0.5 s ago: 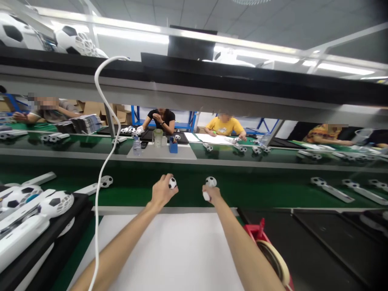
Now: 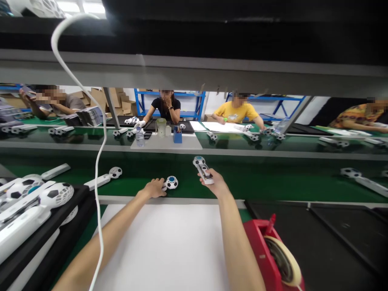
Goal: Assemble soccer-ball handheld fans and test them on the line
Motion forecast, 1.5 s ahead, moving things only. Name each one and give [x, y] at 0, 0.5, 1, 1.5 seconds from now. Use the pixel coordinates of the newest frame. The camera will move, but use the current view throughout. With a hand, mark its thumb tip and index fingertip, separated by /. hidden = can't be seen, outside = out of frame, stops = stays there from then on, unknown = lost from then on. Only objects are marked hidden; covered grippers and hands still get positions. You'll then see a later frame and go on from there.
white soccer-ball handheld fan: [168, 185] [171, 172] [144, 159] [142, 159]
white soccer-ball handheld fan: [203, 171] [202, 165] [191, 168] [184, 169]
left hand: [165, 190]/[164, 185] [167, 175]/[166, 177] [153, 173]/[159, 178] [158, 182]/[156, 164]
right hand: [205, 167]/[201, 170] [203, 171]/[200, 165] [188, 174]/[186, 165] [177, 180]/[181, 162]

